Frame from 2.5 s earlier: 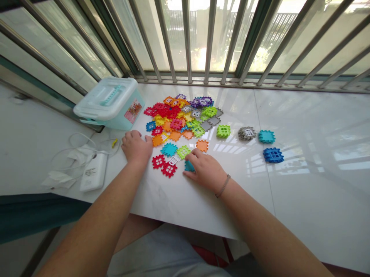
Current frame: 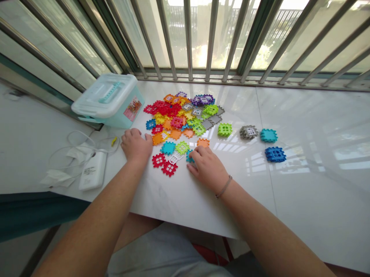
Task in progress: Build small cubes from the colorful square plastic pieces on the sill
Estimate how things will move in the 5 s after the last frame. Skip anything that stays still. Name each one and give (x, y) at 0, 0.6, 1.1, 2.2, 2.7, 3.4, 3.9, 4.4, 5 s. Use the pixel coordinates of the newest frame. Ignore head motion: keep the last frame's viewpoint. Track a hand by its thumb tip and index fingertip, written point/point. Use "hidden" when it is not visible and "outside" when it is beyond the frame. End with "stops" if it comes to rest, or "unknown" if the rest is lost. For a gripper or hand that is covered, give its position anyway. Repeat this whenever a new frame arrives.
teal solid square piece: (191, 156) (190, 157) (191, 158) (190, 152) (194, 147) (285, 141) (274, 133) (270, 134) (269, 133)
right hand: (190, 165)/(191, 159) (191, 164)/(191, 159) (190, 165)/(193, 159) (190, 160)/(194, 153) (193, 155)/(201, 150) (278, 147)/(299, 143) (270, 134)/(283, 132) (267, 135)/(279, 132) (246, 146)/(248, 142)

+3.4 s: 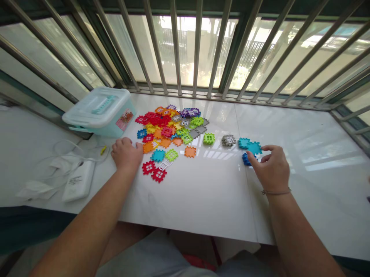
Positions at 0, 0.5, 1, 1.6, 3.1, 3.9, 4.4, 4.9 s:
teal solid square piece: (254, 148) (248, 141) (245, 142) stops
right hand: (249, 152)/(263, 149) (244, 142)/(254, 140) (243, 143)/(251, 141) (224, 152)/(226, 149) (160, 162)/(162, 158) (159, 162)/(163, 158) (161, 156)/(164, 156) (159, 161)/(158, 157)

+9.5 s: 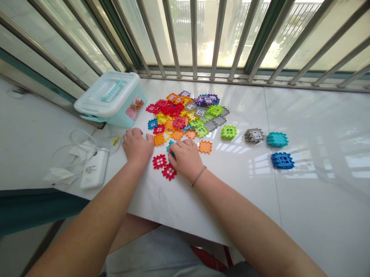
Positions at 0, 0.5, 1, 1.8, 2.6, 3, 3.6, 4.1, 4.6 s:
teal solid square piece: (171, 147) (170, 147) (169, 149) (170, 149) (180, 142) (209, 173) (218, 170) (283, 136) (280, 137)
right hand: (170, 154)/(171, 153) (167, 153)/(169, 153) (167, 154)/(168, 153) (164, 155)/(168, 155) (180, 145)/(181, 134) (208, 166)/(207, 164) (217, 175)/(218, 162) (277, 139)/(292, 126) (274, 140)/(289, 126)

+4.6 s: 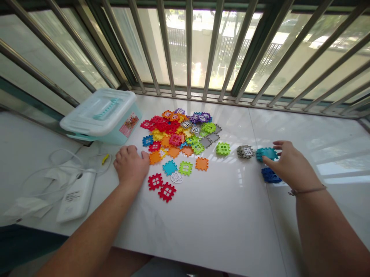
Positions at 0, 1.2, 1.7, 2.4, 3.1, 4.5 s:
blue window square piece: (148, 141) (148, 141) (148, 141) (148, 143) (237, 193) (276, 196)
left hand: (143, 153)/(136, 150) (142, 152)/(137, 150) (144, 153)/(141, 145) (149, 150)/(144, 146) (230, 200)/(235, 193) (138, 189)/(134, 200)
right hand: (263, 156)/(273, 144) (254, 211)/(255, 210) (255, 255)/(257, 265) (255, 253)/(256, 263) (255, 253)/(257, 264) (276, 202)/(283, 197)

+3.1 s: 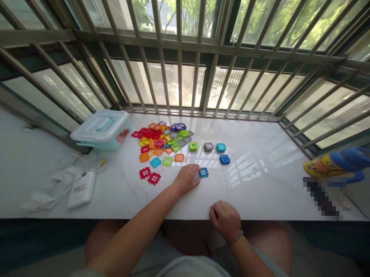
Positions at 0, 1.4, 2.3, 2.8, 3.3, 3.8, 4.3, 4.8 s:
teal solid square piece: (156, 162) (156, 162) (156, 162) (156, 162) (156, 162) (156, 160) (163, 162) (190, 183)
blue window square piece: (203, 173) (227, 171) stops
left hand: (199, 178)/(201, 173) (131, 180)/(128, 188) (131, 180)/(128, 188) (131, 180)/(128, 189) (151, 176)/(150, 170) (154, 166)/(154, 159) (161, 168)/(159, 162) (171, 189)/(173, 180)
right hand: (213, 206)/(215, 214) (226, 174)/(231, 172) (201, 208)/(202, 213) (202, 208)/(203, 213) (202, 208)/(203, 214) (201, 209)/(202, 214) (201, 208)/(203, 214) (201, 206)/(203, 212)

